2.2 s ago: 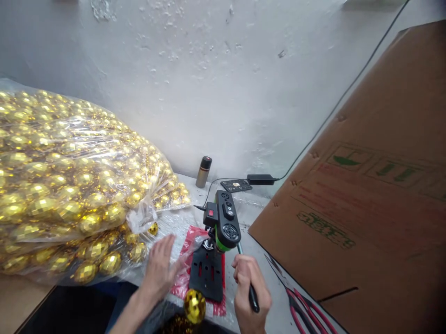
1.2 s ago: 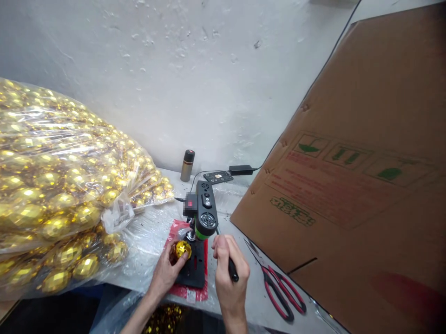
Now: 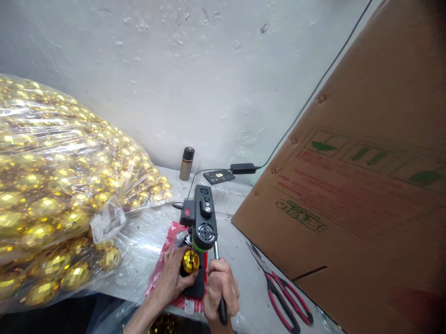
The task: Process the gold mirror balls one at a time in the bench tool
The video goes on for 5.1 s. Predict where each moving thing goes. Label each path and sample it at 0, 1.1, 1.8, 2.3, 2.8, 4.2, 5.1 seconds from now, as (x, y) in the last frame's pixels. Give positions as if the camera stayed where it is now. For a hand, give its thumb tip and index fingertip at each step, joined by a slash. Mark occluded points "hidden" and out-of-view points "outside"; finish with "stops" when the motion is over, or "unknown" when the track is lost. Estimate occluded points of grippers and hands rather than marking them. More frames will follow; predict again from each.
gold mirror ball: (191, 262) (191, 261) (186, 276) hidden hidden hidden hidden
gold mirror ball: hidden hidden hidden (157, 202) (158, 209) (190, 261) (190, 261)
bench tool lever with black grip: (221, 302) (221, 301) (233, 286) hidden hidden (221, 302) (221, 304)
left hand: (193, 271)/(192, 252) (194, 270)/(192, 250) (185, 290)/(186, 261) (152, 208)/(156, 198) (162, 209)/(162, 206) (192, 271)/(190, 248) (194, 272)/(191, 249)
right hand: (215, 275)/(205, 286) (215, 275)/(205, 284) (221, 256)/(212, 272) unknown

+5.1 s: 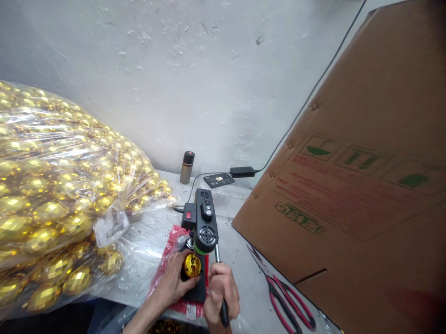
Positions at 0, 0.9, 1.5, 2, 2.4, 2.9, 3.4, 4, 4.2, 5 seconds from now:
gold mirror ball: hidden hidden hidden (150, 224) (163, 244) (166, 243) (186, 256) (191, 264) stops
bench tool lever with black grip: (223, 307) (209, 298) (226, 289) (228, 292) (229, 295) (235, 283) (235, 290) (227, 302) (225, 305) (224, 307)
left hand: (195, 276)/(192, 253) (196, 275)/(193, 252) (164, 250)/(159, 231) (154, 230)/(156, 217) (166, 238)/(169, 239) (172, 243)/(173, 238) (191, 261)/(188, 246) (194, 276)/(193, 254) stops
right hand: (216, 279)/(206, 289) (211, 285)/(201, 288) (219, 263)/(210, 275) unknown

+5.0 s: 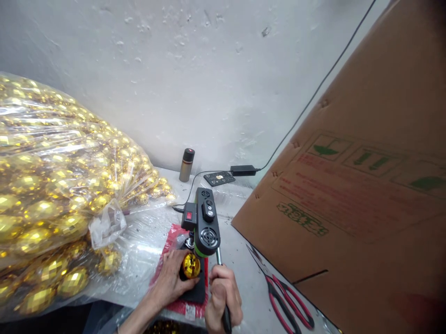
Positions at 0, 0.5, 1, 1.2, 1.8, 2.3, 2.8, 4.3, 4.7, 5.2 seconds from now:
gold mirror ball: (191, 266) (191, 264) (191, 262) (192, 263) (184, 289) hidden hidden hidden hidden hidden
gold mirror ball: hidden hidden hidden hidden hidden hidden hidden (184, 259) (190, 263) (191, 265)
bench tool lever with black grip: (225, 311) (224, 310) (223, 305) (217, 304) (231, 298) (227, 302) (228, 303) (237, 293) (232, 304) (225, 308)
clear plastic bag of gold balls: (61, 186) (61, 186) (61, 186) (61, 186) (61, 186) (36, 187) (31, 182) (31, 185) stops
left hand: (193, 277)/(192, 255) (193, 277)/(192, 255) (193, 275)/(192, 252) (194, 276)/(192, 252) (188, 308)/(185, 268) (145, 251)/(137, 264) (149, 236)/(138, 253) (190, 264)/(185, 248) (192, 273)/(191, 252) (192, 275)/(192, 254)
right hand: (218, 282)/(207, 291) (219, 282)/(207, 291) (218, 280)/(207, 289) (213, 283)/(202, 290) (222, 265)/(211, 278) (218, 270)/(207, 282) (220, 273)/(208, 282) (226, 259)/(216, 279) (221, 272)/(211, 286) (219, 280)/(207, 292)

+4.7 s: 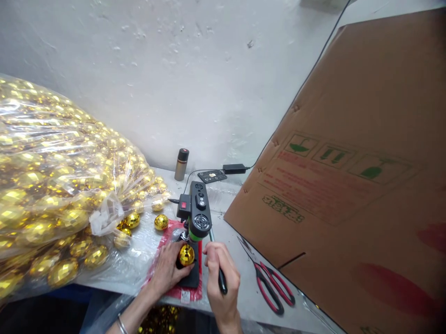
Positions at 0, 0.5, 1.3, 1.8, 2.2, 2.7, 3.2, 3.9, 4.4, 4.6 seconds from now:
gold mirror ball: (161, 223) (161, 223) (161, 223) (161, 223) (161, 223) (160, 220) (162, 244) (183, 255) stops
bench tool lever with black grip: (221, 276) (216, 283) (215, 284) (210, 283) (227, 264) (219, 276) (223, 269) (224, 269) (222, 276) (216, 283)
left hand: (188, 263)/(187, 245) (188, 265)/(188, 246) (189, 265)/(188, 246) (189, 264)/(188, 245) (186, 279)/(184, 250) (166, 222)/(170, 217) (167, 244)/(163, 234) (185, 263)/(182, 245) (189, 263)/(187, 245) (189, 265)/(187, 246)
right hand: (212, 252)/(203, 264) (211, 261)/(201, 272) (210, 263)/(202, 274) (207, 266)/(198, 274) (215, 241)/(206, 255) (212, 252)/(202, 261) (214, 244)/(206, 260) (214, 243)/(207, 259) (212, 251)/(204, 261) (211, 259)/(201, 272)

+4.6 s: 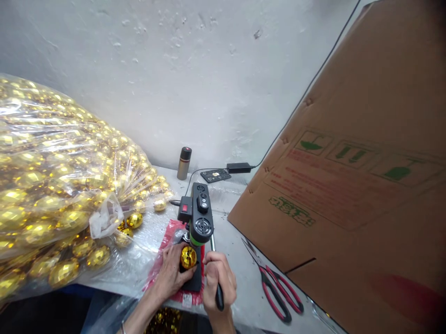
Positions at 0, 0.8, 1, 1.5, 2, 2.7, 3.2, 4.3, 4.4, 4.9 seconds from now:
gold mirror ball: (188, 257) (187, 257) (188, 258) (186, 259) (184, 283) hidden hidden hidden hidden hidden
gold mirror ball: (135, 220) (135, 220) (135, 220) (135, 220) (135, 220) (154, 226) (181, 255) (177, 247) (180, 248) (188, 255)
bench tool lever with black grip: (219, 290) (217, 288) (217, 286) (209, 288) (225, 280) (221, 284) (229, 273) (230, 274) (230, 272) (230, 276)
left hand: (191, 267)/(189, 247) (192, 266)/(190, 247) (193, 266)/(190, 246) (193, 266)/(191, 246) (190, 287)/(186, 255) (157, 230)/(157, 217) (187, 262)/(183, 242) (179, 244)/(181, 236) (182, 247)/(182, 236) (191, 262)/(188, 244)
right hand: (213, 265)/(203, 278) (211, 263)/(203, 273) (213, 263)/(204, 273) (208, 268)/(199, 276) (216, 250)/(207, 264) (214, 257)/(204, 269) (218, 242)/(211, 264) stops

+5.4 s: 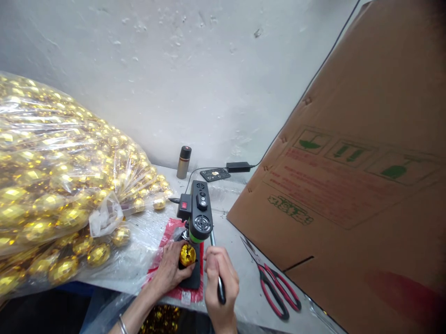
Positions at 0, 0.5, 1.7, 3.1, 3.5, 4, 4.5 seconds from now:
gold mirror ball: (159, 202) (159, 202) (159, 202) (169, 235) (180, 250) (186, 254) (188, 256)
bench tool lever with black grip: (220, 284) (217, 291) (213, 290) (227, 271) (227, 271) (226, 277) (217, 290)
left hand: (190, 264)/(189, 245) (192, 264)/(190, 249) (191, 265)/(189, 249) (171, 227)/(173, 232) (185, 254)/(180, 241) (188, 264)/(188, 245) (191, 266)/(190, 251)
right hand: (214, 257)/(203, 271) (212, 265)/(201, 274) (213, 266)/(201, 277) (219, 241)/(209, 260) (218, 241)/(208, 258) (216, 247)/(206, 262) (212, 264)/(201, 275)

